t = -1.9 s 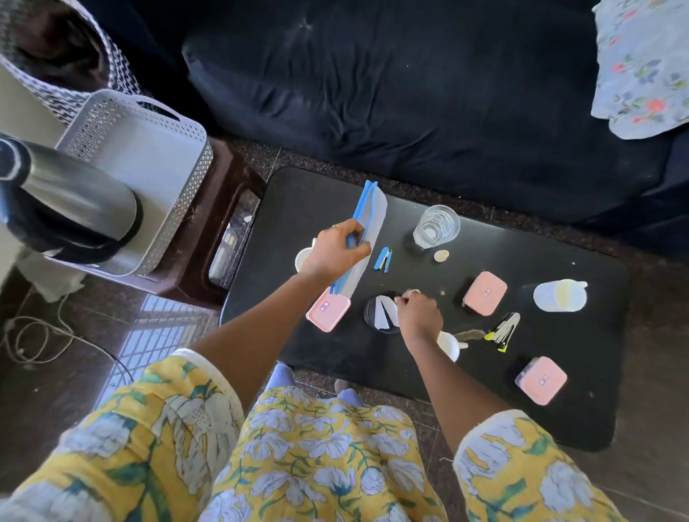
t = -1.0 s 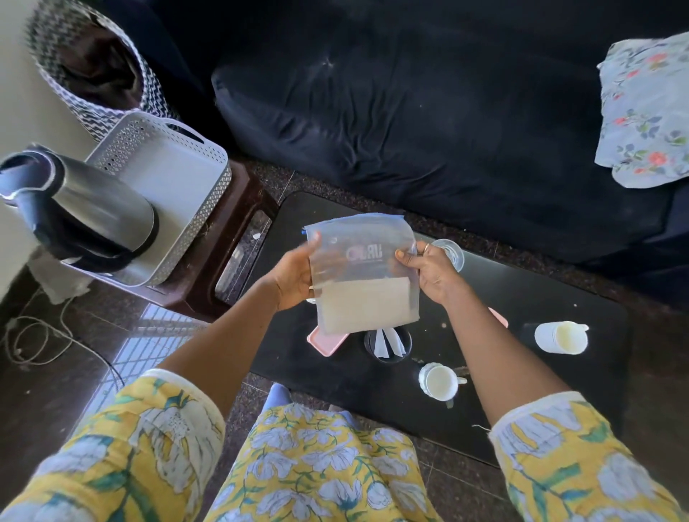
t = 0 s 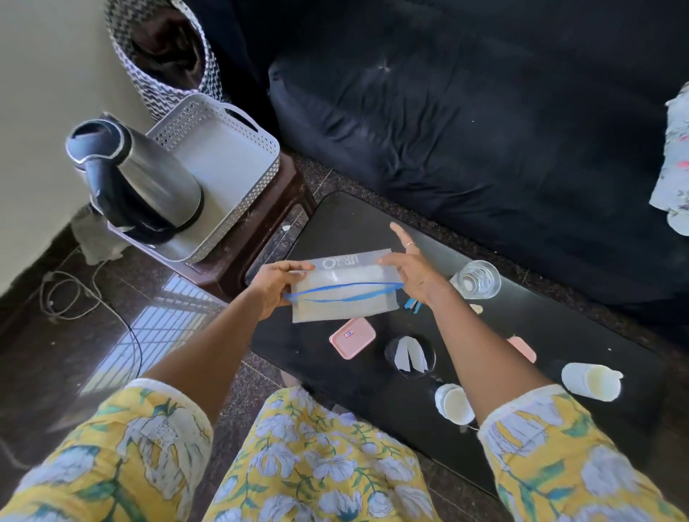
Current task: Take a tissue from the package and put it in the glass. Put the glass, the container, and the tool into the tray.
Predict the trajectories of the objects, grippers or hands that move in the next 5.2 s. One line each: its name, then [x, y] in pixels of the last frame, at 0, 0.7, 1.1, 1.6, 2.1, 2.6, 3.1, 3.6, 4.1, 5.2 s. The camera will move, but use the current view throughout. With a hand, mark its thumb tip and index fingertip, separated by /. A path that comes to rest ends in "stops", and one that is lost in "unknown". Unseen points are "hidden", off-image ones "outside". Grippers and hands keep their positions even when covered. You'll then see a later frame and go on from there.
clear zip bag of tissues with blue seal: [344, 286] [285, 284] [288, 296] stops
black mesh holder with tissues: [410, 355] [410, 355] [410, 355] [410, 355] [401, 350] [494, 334] [502, 295] [503, 294] [503, 295] [515, 300]
left hand: [302, 277]/[311, 269] [273, 315]/[249, 285] [292, 335]/[253, 304] [322, 308]/[307, 277] [380, 341]/[385, 307] [449, 305]/[445, 267] [477, 307]/[486, 257] [471, 299]/[482, 255] [471, 300]/[482, 255] [547, 357]/[562, 331]
right hand: [378, 265]/[383, 230] [326, 269]/[318, 246] [325, 277]/[313, 255] [379, 278]/[384, 267] [383, 361]/[409, 335] [489, 349]/[513, 320] [494, 310]/[518, 279] [494, 307]/[520, 275] [489, 309]/[522, 275] [570, 376]/[598, 365]

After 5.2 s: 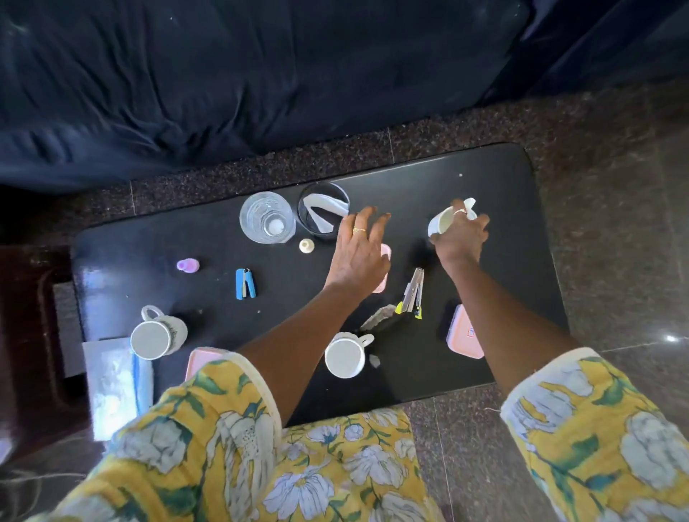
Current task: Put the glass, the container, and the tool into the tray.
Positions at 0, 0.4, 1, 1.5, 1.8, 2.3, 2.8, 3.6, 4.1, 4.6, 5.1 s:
tall white mug: [448, 221] [433, 179] [154, 228] outside outside outside outside outside stops
short white mug: [157, 337] [157, 337] [166, 327] outside outside outside outside outside stops
short white mug: [346, 355] [346, 355] [346, 355] [346, 355] [346, 355] [346, 355] [346, 355] [346, 355] [336, 349] [177, 294] outside
small pink-lidded container: [205, 363] [205, 363] [205, 363] [205, 363] [205, 363] [205, 363] [205, 363] [205, 363] [218, 355] [105, 311] outside
left hand: [386, 248]/[384, 209] [320, 257]/[315, 231] [178, 335]/[149, 307] outside outside outside outside [190, 325]/[189, 293] [235, 375]/[191, 346] [122, 327]/[61, 312] outside
right hand: [435, 237]/[453, 205] [411, 200]/[433, 161] [155, 257]/[133, 215] outside outside outside outside [246, 306]/[250, 275] [328, 360]/[341, 328] [182, 309]/[173, 282] outside

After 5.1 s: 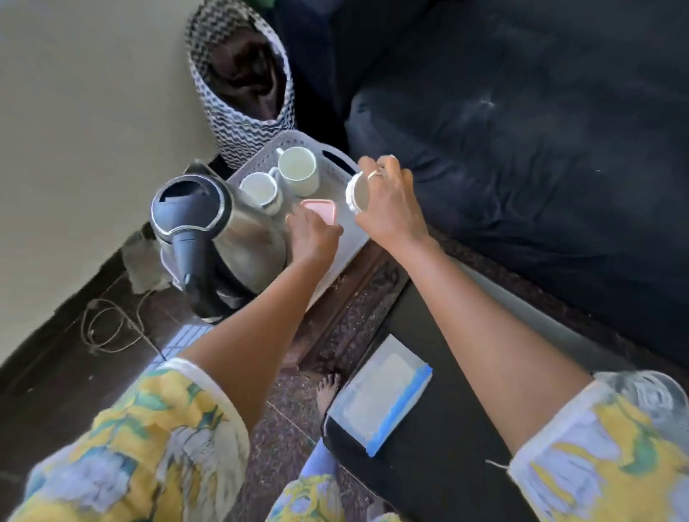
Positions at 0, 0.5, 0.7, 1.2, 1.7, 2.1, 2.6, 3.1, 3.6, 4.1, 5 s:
short white mug: [361, 192] [324, 191] [324, 188] stops
small pink-lidded container: [318, 212] [300, 203] [297, 203] [294, 200] [300, 213] stops
small pink-lidded container: outside outside outside outside outside outside outside outside [625, 479] [432, 296] [328, 248]
small pink-lidded container: outside outside outside outside outside outside outside outside outside [483, 320] [341, 228]
left hand: [336, 227]/[302, 210] [299, 207]/[282, 205] [299, 208]/[280, 210] [286, 208]/[268, 210] [420, 242]/[411, 235] [605, 418]/[602, 402] outside outside [611, 506]/[640, 459] [426, 317]/[406, 269] [337, 262]/[306, 232]
right hand: [368, 208]/[364, 168] [332, 196]/[320, 171] [326, 196]/[317, 170] [339, 183]/[327, 162] [438, 245]/[441, 234] [623, 429]/[622, 414] outside outside outside/[684, 521] [471, 343]/[468, 302] [354, 237]/[318, 214]

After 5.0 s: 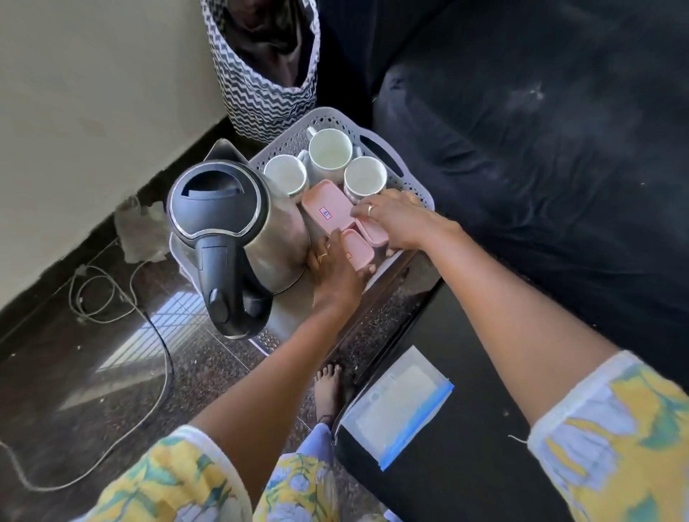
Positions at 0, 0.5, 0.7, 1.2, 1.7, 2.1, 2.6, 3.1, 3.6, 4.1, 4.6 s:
small pink-lidded container: [372, 227] [379, 225] [391, 215] stops
small blue stapler: [566, 432] [566, 432] [566, 432] [566, 432] [566, 432] [562, 421] [528, 420] [348, 317] [301, 307] [291, 307] [281, 307]
yellow and silver stapler: outside outside outside outside outside outside [597, 488] [420, 387] [314, 310] [301, 302] [309, 297]
left hand: [367, 265]/[333, 228] [375, 254]/[328, 217] [370, 246]/[324, 221] [527, 396]/[520, 356] [589, 463]/[575, 415] [566, 442]/[551, 417] [523, 436]/[523, 406] [357, 341]/[336, 314] [288, 328]/[286, 320] [280, 322]/[287, 310] [431, 347]/[433, 330]
right hand: [389, 240]/[350, 210] [400, 216]/[368, 198] [425, 247]/[419, 229] [560, 427]/[565, 401] outside outside [582, 494]/[578, 478] [410, 355]/[411, 357] [307, 281]/[312, 282] [319, 281]/[318, 273] [446, 339]/[440, 323]

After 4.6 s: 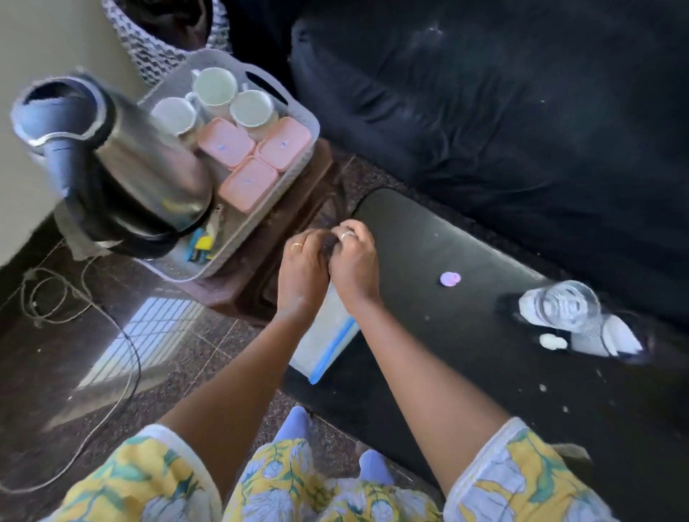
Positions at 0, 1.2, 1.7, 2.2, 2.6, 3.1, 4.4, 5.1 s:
clear zip bag of tissues with blue seal: [326, 340] [326, 340] [326, 340] [326, 340] [326, 340] [326, 340] [343, 238] [234, 123]
small purple nail polish bottle: [450, 279] [448, 296] [367, 270] [223, 226] [226, 231] [230, 236] stops
small cream nail polish bottle: [553, 342] [535, 345] [396, 268] [242, 213] [232, 218] [237, 215] stops
left hand: [324, 250]/[327, 237] [445, 295]/[448, 297] [368, 269]/[366, 275] [220, 223]/[226, 236] [219, 228]/[220, 233] [290, 292]/[285, 279] [305, 231]/[271, 181] [192, 89]/[181, 47]
right hand: [340, 243]/[336, 232] [541, 351]/[540, 345] [401, 270]/[398, 267] [240, 223]/[240, 210] [248, 224]/[246, 217] [341, 274]/[343, 260] [384, 244]/[388, 244] [265, 149]/[276, 144]

